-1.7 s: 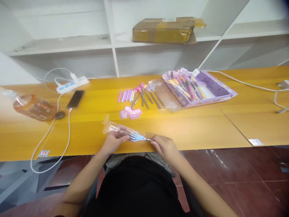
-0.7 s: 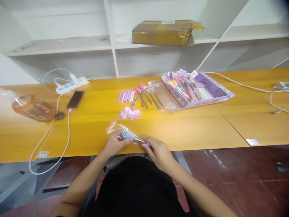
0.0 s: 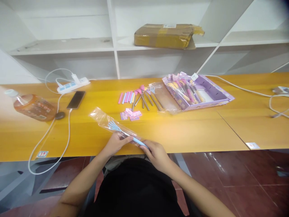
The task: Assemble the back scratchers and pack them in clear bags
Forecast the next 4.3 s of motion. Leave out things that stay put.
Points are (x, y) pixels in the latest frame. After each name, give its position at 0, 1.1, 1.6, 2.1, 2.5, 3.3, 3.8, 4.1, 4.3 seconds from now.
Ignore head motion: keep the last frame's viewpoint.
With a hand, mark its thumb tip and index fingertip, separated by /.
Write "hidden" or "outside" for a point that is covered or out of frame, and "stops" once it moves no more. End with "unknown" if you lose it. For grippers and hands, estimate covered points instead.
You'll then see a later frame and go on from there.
blue back scratcher: (128, 135) (125, 128) (126, 125) (133, 127) (132, 129) (129, 132) stops
clear plastic bag: (115, 125) (122, 123) (124, 122) (130, 123) (130, 124) (126, 128) (128, 130) stops
left hand: (134, 137)/(135, 138) (143, 147)/(145, 148) (140, 141)/(140, 145) (142, 148)/(143, 145) (144, 153)/(143, 147) (143, 150)/(146, 148) (144, 151)/(146, 151) (142, 150)/(146, 150) (140, 151)/(145, 149)
right hand: (141, 146)/(138, 147) (140, 149)/(145, 153) (142, 154)/(141, 154) (143, 148)/(142, 150) (141, 148)/(144, 148) (143, 146)/(148, 148) (143, 148)/(146, 153) (145, 146)/(146, 152) (146, 144)/(147, 152)

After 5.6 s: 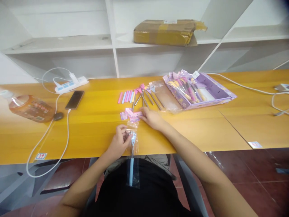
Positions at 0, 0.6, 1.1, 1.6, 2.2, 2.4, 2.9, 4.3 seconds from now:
pink label card: (138, 114) (139, 116) (134, 121) stops
left hand: (131, 135)/(127, 128) (129, 138)/(127, 121) (130, 138)/(124, 120) (132, 137)/(126, 120) (132, 130)/(130, 121) (133, 131)/(131, 120) (133, 131)/(131, 121) (132, 125)/(133, 122)
right hand: (140, 117)/(140, 112) (140, 115)/(143, 116) (137, 121)/(137, 121) (135, 120)/(137, 118) (136, 118)/(138, 118) (136, 117)/(138, 117) (136, 118)/(138, 118) (138, 119)/(138, 119)

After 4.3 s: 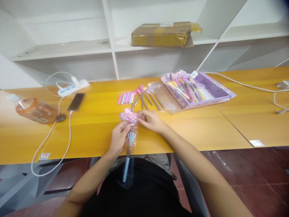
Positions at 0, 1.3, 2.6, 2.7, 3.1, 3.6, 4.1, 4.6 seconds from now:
pink label card: (132, 119) (132, 125) (135, 126) (135, 126) (136, 126) stops
right hand: (137, 119)/(137, 119) (136, 123)/(132, 123) (136, 118)/(137, 120) (136, 118)/(137, 119) (136, 117)/(137, 119) (137, 117)/(137, 120) (139, 123)/(139, 125) (136, 129)/(137, 128)

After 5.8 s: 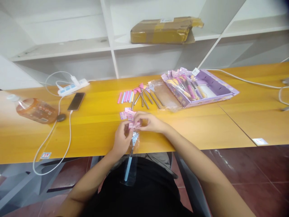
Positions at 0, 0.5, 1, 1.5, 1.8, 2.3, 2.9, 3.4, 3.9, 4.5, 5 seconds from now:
blue back scratcher: (131, 156) (131, 156) (131, 156) (132, 156) (132, 157) (131, 155) (136, 140) (148, 123) (191, 89) (190, 87) (190, 87)
clear plastic bag: (132, 154) (132, 154) (132, 154) (133, 155) (133, 155) (132, 154) (135, 138) (146, 121) (190, 87) (189, 85) (189, 85)
pink label card: (135, 125) (134, 126) (134, 126) (134, 128) (134, 127) (135, 126) (118, 116) (138, 91) (184, 66) hidden hidden
left hand: (132, 128)/(131, 124) (131, 126)/(132, 122) (131, 127)/(133, 123) (131, 127)/(133, 126) (132, 128)/(133, 125) (136, 133)/(130, 123) (128, 126)/(116, 123) (126, 127)/(122, 124) (132, 135)/(133, 132) (122, 123)/(125, 126) (117, 103)/(119, 100)
right hand: (135, 130)/(135, 126) (135, 130)/(134, 125) (135, 126)/(134, 126) (136, 129)/(134, 129) (134, 128)/(134, 124) (138, 130)/(131, 122) (143, 143)/(139, 140) (149, 125)/(151, 124) (195, 83)/(198, 79) (160, 92)/(159, 93) (146, 104)/(148, 105)

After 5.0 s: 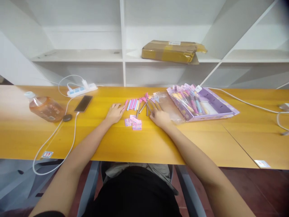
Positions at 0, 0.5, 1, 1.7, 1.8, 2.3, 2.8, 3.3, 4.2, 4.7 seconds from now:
pink-claw telescopic back scratcher: (149, 107) (156, 96) (157, 92) (178, 150) (178, 152) (176, 164) (175, 163) (177, 159) (176, 162) (176, 168)
pink handle grip: (126, 104) (123, 108) (119, 109) (139, 147) (140, 148) (138, 152) (137, 155) (140, 154) (138, 160) (139, 162)
left hand: (123, 110)/(125, 107) (124, 110)/(124, 108) (118, 111)/(119, 113) (138, 150)/(144, 145) (138, 151)/(145, 146) (139, 153)/(144, 151) (142, 154)/(143, 154) (142, 155)/(148, 152) (143, 160)/(148, 161) (144, 164)/(147, 165)
right hand: (151, 114)/(153, 114) (155, 109)/(153, 109) (159, 103)/(157, 104) (164, 141)/(154, 146) (163, 143)/(155, 146) (158, 155)/(146, 157) (156, 154)/(150, 162) (162, 153)/(150, 156) (158, 155)/(153, 163) (155, 157)/(151, 167)

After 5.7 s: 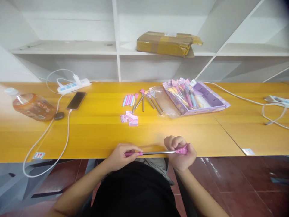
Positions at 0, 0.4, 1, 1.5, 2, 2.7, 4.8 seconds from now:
pink-claw telescopic back scratcher: (163, 153) (160, 153) (158, 154) (152, 157) (151, 158) (153, 151) (158, 148)
pink handle grip: (134, 154) (133, 153) (132, 154) (131, 156) (131, 156) (135, 151) (94, 147)
left hand: (139, 154)/(143, 153) (139, 153)/(142, 153) (139, 154)/(142, 153) (137, 155)/(140, 155) (137, 156)/(140, 157) (134, 150)/(135, 148) (93, 143)/(93, 149)
right hand: (191, 141)/(175, 149) (185, 142)/(170, 149) (179, 143)/(167, 151) (170, 149)/(159, 158) (167, 151)/(157, 160) (171, 142)/(163, 152) (222, 138)/(220, 142)

